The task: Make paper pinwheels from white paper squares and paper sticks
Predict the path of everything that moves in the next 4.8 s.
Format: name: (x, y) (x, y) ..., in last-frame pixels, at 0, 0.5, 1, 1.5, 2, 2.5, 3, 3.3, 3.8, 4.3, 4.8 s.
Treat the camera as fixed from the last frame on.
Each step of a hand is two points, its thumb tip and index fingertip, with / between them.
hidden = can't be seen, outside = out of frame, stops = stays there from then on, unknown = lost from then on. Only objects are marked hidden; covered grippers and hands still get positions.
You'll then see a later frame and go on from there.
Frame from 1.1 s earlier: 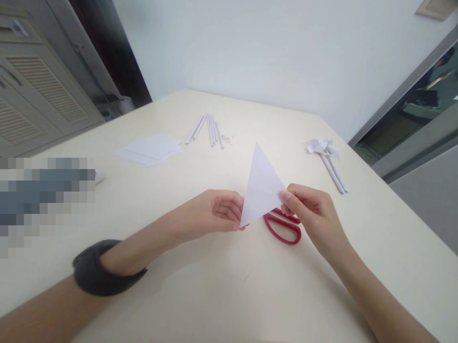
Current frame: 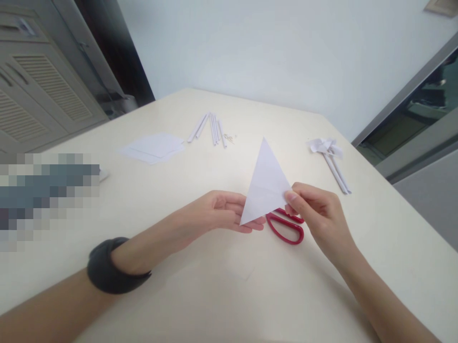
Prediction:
folded white paper triangle: (266, 187) (264, 187) (265, 186) (282, 176) (281, 176) (246, 208) (245, 225) (244, 227) (247, 220) stops
left hand: (252, 225)/(268, 210) (254, 230)/(265, 215) (253, 229)/(269, 219) (254, 223)/(260, 211) (255, 207)/(259, 208) (257, 215)/(262, 201) (253, 207)/(253, 202) (248, 205)/(249, 198) (243, 196)/(247, 195) (240, 195)/(245, 196) (241, 188)/(245, 189)
right hand: (287, 194)/(296, 218) (287, 195)/(295, 218) (287, 194)/(296, 219) (301, 183)/(305, 207) (301, 186)/(301, 212) (268, 212)/(279, 234) (268, 222)/(288, 240) (269, 223)/(289, 240) (271, 217)/(289, 235) (271, 217)/(290, 235) (272, 216)/(292, 232)

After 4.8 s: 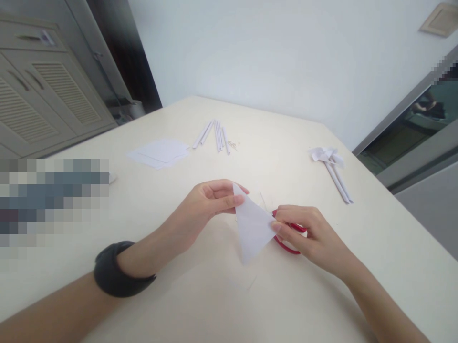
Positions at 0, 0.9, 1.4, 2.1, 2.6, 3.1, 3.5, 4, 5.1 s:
folded white paper triangle: (252, 225) (249, 225) (250, 226) (249, 230) (249, 230) (250, 227) (250, 227) (250, 216) (246, 216)
left hand: (245, 196)/(248, 197) (239, 199)/(238, 196) (241, 195)/(235, 198) (239, 194)/(236, 196) (238, 192)/(236, 196) (236, 191)/(236, 195) (237, 188)/(239, 193) (256, 223)/(263, 215) (235, 196)/(251, 198)
right hand: (274, 224)/(294, 241) (271, 225)/(287, 240) (273, 223)/(292, 238) (271, 225)/(288, 239) (272, 224)/(290, 238) (273, 225)/(288, 240) (273, 223)/(288, 240) (272, 218)/(284, 238) (280, 201)/(271, 221)

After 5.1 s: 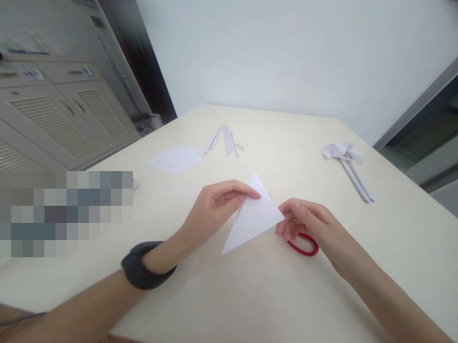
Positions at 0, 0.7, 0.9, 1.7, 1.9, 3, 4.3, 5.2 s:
folded white paper triangle: (254, 215) (258, 210) (255, 210) (255, 206) (256, 207) (263, 207) (260, 212) (258, 214)
left hand: (243, 196)/(259, 198) (260, 209)/(257, 181) (263, 218)/(266, 192) (262, 213)/(267, 197) (262, 212)/(267, 197) (261, 217)/(261, 211) (256, 204)/(255, 208) (255, 206)/(252, 204)
right hand: (289, 200)/(280, 221) (282, 212)/(285, 228) (279, 218)/(279, 230) (280, 218)/(279, 223) (281, 216)/(283, 225) (278, 217)/(286, 241) (275, 220)/(284, 244) (274, 223)/(286, 247)

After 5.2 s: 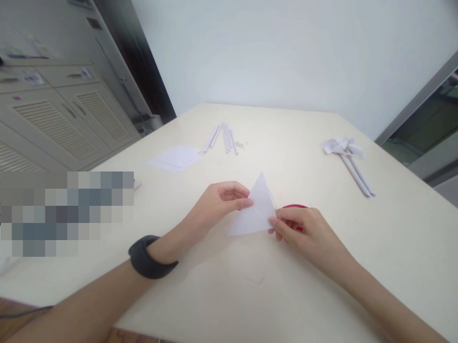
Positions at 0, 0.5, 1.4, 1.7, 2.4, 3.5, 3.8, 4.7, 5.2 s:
folded white paper triangle: (257, 211) (254, 214) (245, 232) (250, 221) (268, 206) (258, 213) (250, 216) (258, 222) (263, 230)
left hand: (253, 202)/(250, 201) (254, 197)/(251, 203) (251, 192)/(252, 196) (261, 205)/(265, 199) (260, 205)/(267, 198) (260, 208)/(265, 199) (259, 206)/(260, 199) (260, 225)/(265, 195) (264, 219)/(272, 207)
right hand: (273, 219)/(284, 242) (271, 224)/(279, 246) (268, 234)/(282, 255) (270, 226)/(280, 250) (272, 213)/(292, 231) (276, 219)/(272, 219) (261, 241)/(253, 206) (273, 217)/(266, 207) (265, 225)/(275, 233)

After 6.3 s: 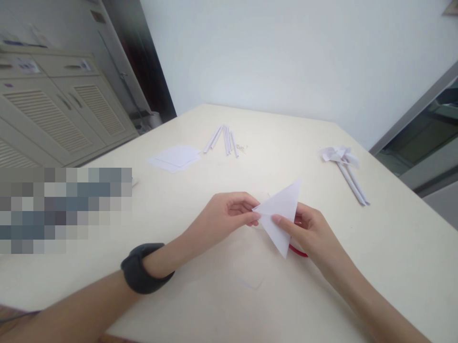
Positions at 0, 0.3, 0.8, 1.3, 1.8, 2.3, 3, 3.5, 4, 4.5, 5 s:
folded white paper triangle: (280, 216) (280, 218) (282, 216) (284, 216) (285, 215) (283, 213) (279, 208) (280, 204) (273, 200) (272, 193) (265, 183)
left hand: (262, 215)/(266, 215) (262, 212)/(265, 217) (261, 212)/(261, 216) (263, 214)/(265, 215) (263, 213)/(263, 217) (259, 205)/(258, 219) (257, 204)/(256, 217) (258, 212)/(257, 223) (252, 203)/(251, 215) (252, 199)/(249, 209) (246, 192)/(244, 203)
right hand: (275, 216)/(271, 217) (277, 214)/(273, 218) (276, 214)/(274, 219) (276, 213)/(274, 216) (278, 213)/(274, 215) (280, 214)/(272, 214) (281, 209)/(275, 212) (285, 207)/(295, 220) (286, 204)/(284, 216) (287, 204)/(289, 215) (287, 204)/(289, 212)

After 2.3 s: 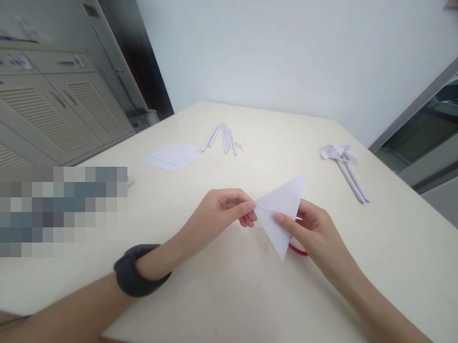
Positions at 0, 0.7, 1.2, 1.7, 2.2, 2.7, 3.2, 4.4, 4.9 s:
folded white paper triangle: (281, 212) (277, 207) (278, 203) (272, 199) (270, 191) (263, 181) (275, 210) (279, 226) (280, 229)
left hand: (257, 204)/(256, 218) (255, 203)/(254, 217) (256, 211)/(255, 222) (250, 202)/(249, 214) (250, 198)/(247, 208) (243, 191)/(241, 202) (254, 209)/(250, 220) (254, 222)/(254, 231) (256, 224)/(252, 234)
right hand: (278, 213)/(270, 213) (280, 208)/(274, 211) (283, 205)/(294, 219) (284, 203)/(283, 215) (286, 203)/(287, 214) (285, 202)/(287, 211) (280, 206)/(279, 210) (287, 203)/(286, 209) (272, 216)/(272, 217)

